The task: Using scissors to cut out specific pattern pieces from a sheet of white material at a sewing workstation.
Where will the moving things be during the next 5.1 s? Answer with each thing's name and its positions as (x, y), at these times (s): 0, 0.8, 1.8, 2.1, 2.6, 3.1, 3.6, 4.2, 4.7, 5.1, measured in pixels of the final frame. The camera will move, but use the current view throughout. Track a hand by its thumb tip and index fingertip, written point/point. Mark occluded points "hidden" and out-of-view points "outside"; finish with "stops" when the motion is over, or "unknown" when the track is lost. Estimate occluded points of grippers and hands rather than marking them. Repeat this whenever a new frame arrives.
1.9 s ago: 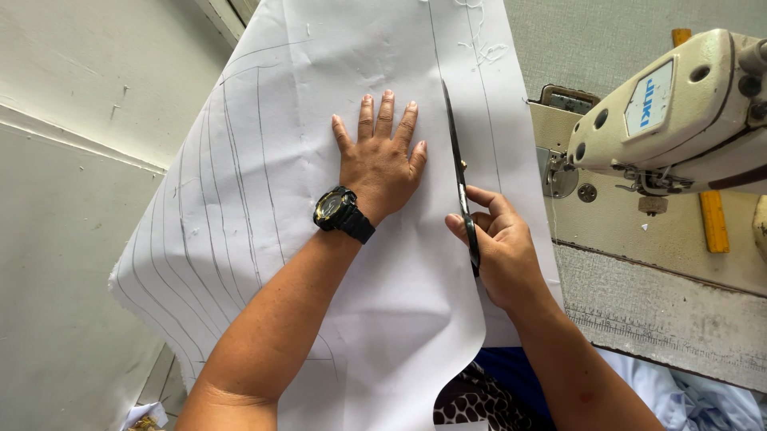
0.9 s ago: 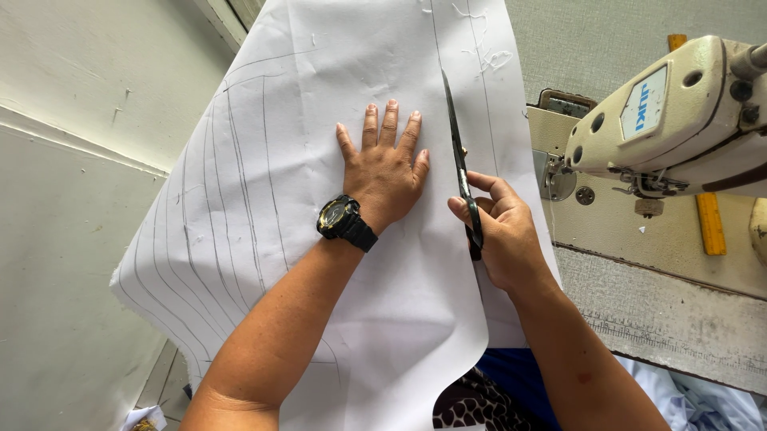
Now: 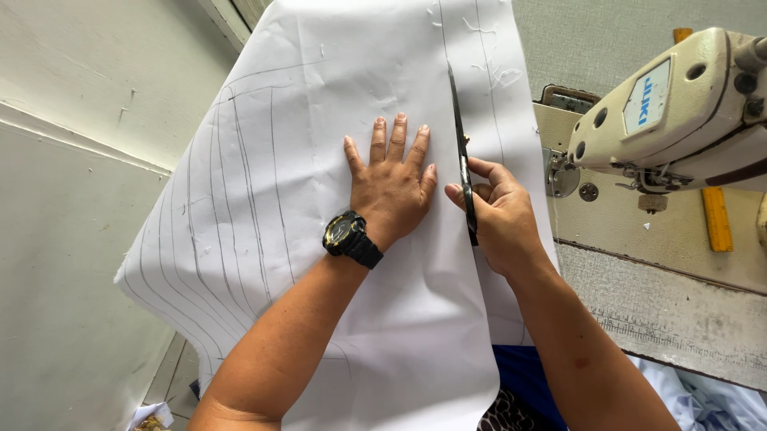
black tailor's scissors: (463, 153) (466, 147) (479, 169) (478, 174) (475, 158) (474, 146) (475, 138) (480, 221) (513, 212) (483, 172)
large white sheet with pattern lines: (333, 215) (328, 229) (327, 242) (328, 241) (328, 243) (327, 244) (329, 246) (314, 235) (315, 223) (315, 233)
long white strip with a center line: (509, 150) (521, 159) (531, 174) (531, 174) (531, 174) (531, 174) (531, 174) (531, 174) (514, 207) (506, 212)
left hand: (431, 168)/(424, 130) (439, 200)/(434, 159) (443, 130)/(436, 92) (443, 132)/(436, 95) (444, 135)/(436, 97) (444, 138)/(436, 99) (446, 138)/(438, 99) (447, 122)/(419, 88) (487, 172)/(440, 97) (486, 198)/(438, 118)
right hand: (452, 186)/(467, 161) (456, 177)/(469, 159) (477, 208)/(479, 185) (474, 213)/(480, 187) (469, 194)/(476, 171) (468, 178)/(476, 159) (471, 172)/(480, 153) (486, 275)/(488, 235) (523, 273)/(521, 230) (503, 206)/(492, 188)

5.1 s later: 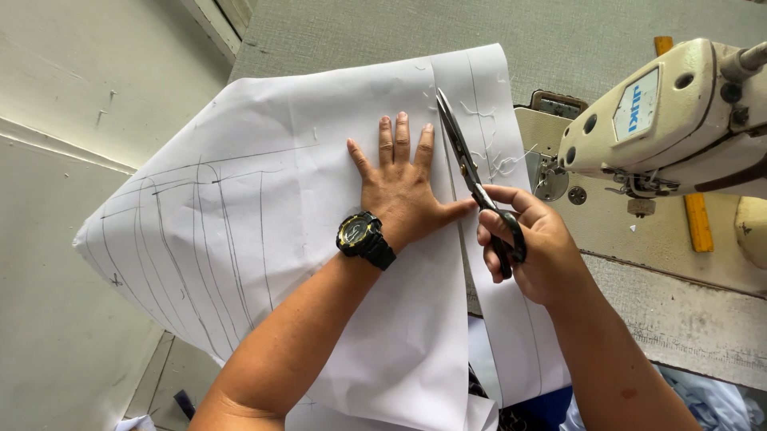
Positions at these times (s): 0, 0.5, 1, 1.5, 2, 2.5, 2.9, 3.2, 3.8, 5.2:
black tailor's scissors: (472, 182) (461, 157) (449, 137) (445, 135) (450, 132) (613, 310) (686, 275) (697, 287) stops
large white sheet with pattern lines: (306, 245) (303, 251) (308, 251) (308, 250) (309, 250) (293, 233) (294, 189) (296, 177) (304, 195) (391, 120)
long white strip with a center line: (501, 221) (501, 221) (501, 221) (501, 221) (501, 221) (501, 221) (501, 221) (501, 221) (463, 173) hidden
left hand: (475, 204)/(424, 125) (474, 205)/(423, 131) (460, 208)/(425, 134) (456, 209)/(425, 135) (463, 208)/(426, 136) (466, 184)/(411, 113) (453, 117)/(404, 51) (451, 94)/(404, 35) (423, 194)/(379, 129) (544, 98)/(516, 49)
right hand: (492, 214)/(481, 195) (474, 181)/(468, 165) (453, 160)/(457, 150) (446, 158)/(453, 146) (449, 164)/(461, 142) (669, 400)/(641, 345) (662, 342)/(693, 307) (588, 332)/(596, 292) (456, 316)/(470, 256) unknown

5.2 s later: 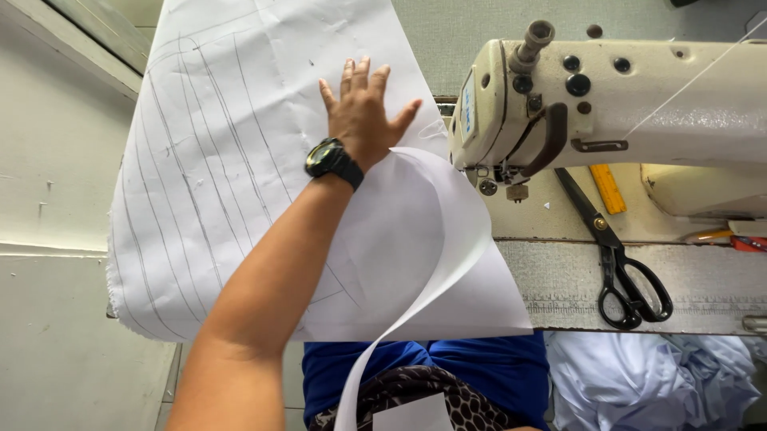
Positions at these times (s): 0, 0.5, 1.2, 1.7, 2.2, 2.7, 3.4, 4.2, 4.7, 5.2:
black tailor's scissors: (606, 237) (606, 237) (606, 237) (606, 237) (606, 237) (607, 233) (537, 334) (433, 322) (429, 317) (426, 315)
large white sheet with pattern lines: (306, 150) (266, 176) stops
long white strip with a center line: hidden (365, 312) (223, 279) (227, 281) (266, 278) (275, 291) (278, 290) (289, 295) stops
left hand: (419, 102)/(386, 65) (325, 343)/(342, 336) (41, 367)/(33, 358) outside (369, 265)/(357, 231) (352, 256)/(338, 252) (376, 281)/(345, 232) (372, 295)/(347, 247) stops

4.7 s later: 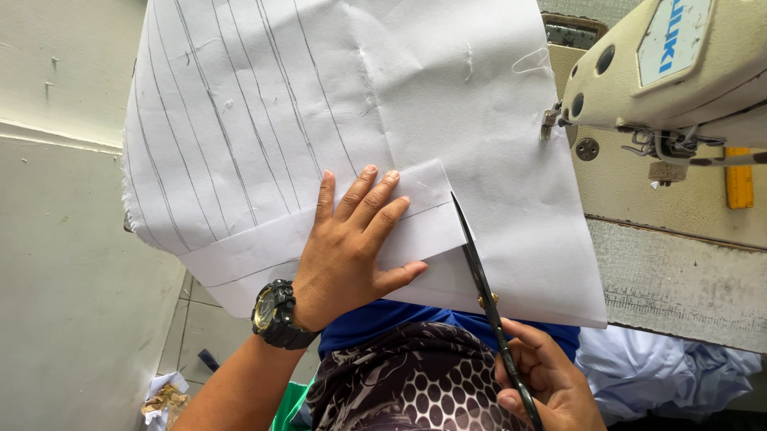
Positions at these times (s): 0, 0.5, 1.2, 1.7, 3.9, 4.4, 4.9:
black tailor's scissors: (488, 302) (487, 301) (474, 274) (547, 301) (723, 273) stops
long white strip with a center line: (330, 245) (328, 250) (324, 256) (323, 256) (54, 363) (216, 179) (185, 218)
left hand: (427, 265)/(409, 200) (426, 268)/(408, 202) (424, 275)/(408, 211) (426, 276)/(410, 209) outside unknown
right hand: (498, 390)/(499, 325) (496, 392)/(498, 327) (476, 353)/(482, 290) (548, 394)/(554, 320) outside (526, 231)/(526, 201) (454, 178)/(448, 173)

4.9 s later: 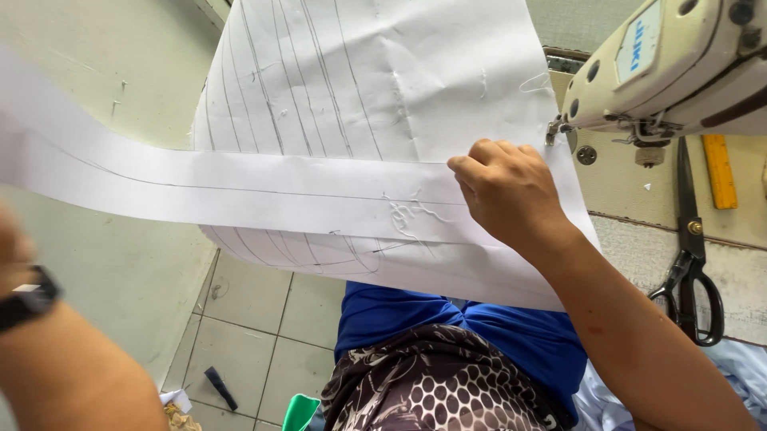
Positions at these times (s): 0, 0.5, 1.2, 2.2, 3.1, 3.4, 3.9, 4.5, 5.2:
black tailor's scissors: (693, 239) (693, 239) (693, 239) (492, 299) (480, 286) (480, 286) (477, 275) (473, 261) (512, 260)
long white strip with a center line: (240, 192) (325, 202) (307, 209) (306, 225) (300, 227) (299, 228) (297, 234) stops
left hand: (45, 134)/(51, 125) (376, 233)/(382, 192) (410, 225)/(394, 170) (427, 220)/(407, 169) (424, 222)/(405, 171) (425, 222)/(404, 171) (426, 229)/(406, 178) stops
right hand: (460, 170)/(455, 165) (426, 283)/(433, 245) (662, 307)/(679, 283) (497, 391)/(501, 328) (483, 368)/(488, 312) (480, 368)/(488, 314) (478, 351)/(486, 298) (471, 334)/(479, 281) (512, 337)/(519, 280)

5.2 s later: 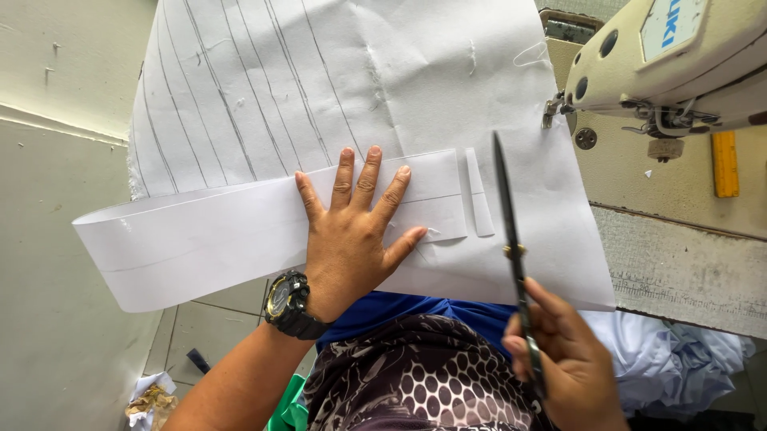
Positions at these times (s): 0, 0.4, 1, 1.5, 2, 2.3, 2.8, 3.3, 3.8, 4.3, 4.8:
black tailor's scissors: (516, 261) (682, 251) (691, 236) stops
long white strip with a center line: (276, 232) (282, 229) (327, 240) (325, 234) stops
small white offcut sliver: (478, 193) (478, 193) (490, 188) (504, 214) (474, 305) (455, 364) (447, 351) stops
left hand: (425, 232)/(405, 170) (426, 284)/(414, 180) (403, 288)/(413, 212) (395, 275)/(408, 220) (402, 273)/(397, 207) (403, 273)/(397, 207) (411, 274)/(402, 208) stops
right hand: (513, 346)/(522, 283) (662, 319)/(692, 283) (491, 234)/(508, 201) (518, 256)/(525, 228) (498, 299)/(503, 278) (466, 383)/(471, 360) (433, 252)/(429, 243) (461, 264)/(464, 261) (445, 259)/(447, 253) (450, 392)/(460, 389) (478, 276)/(480, 252)

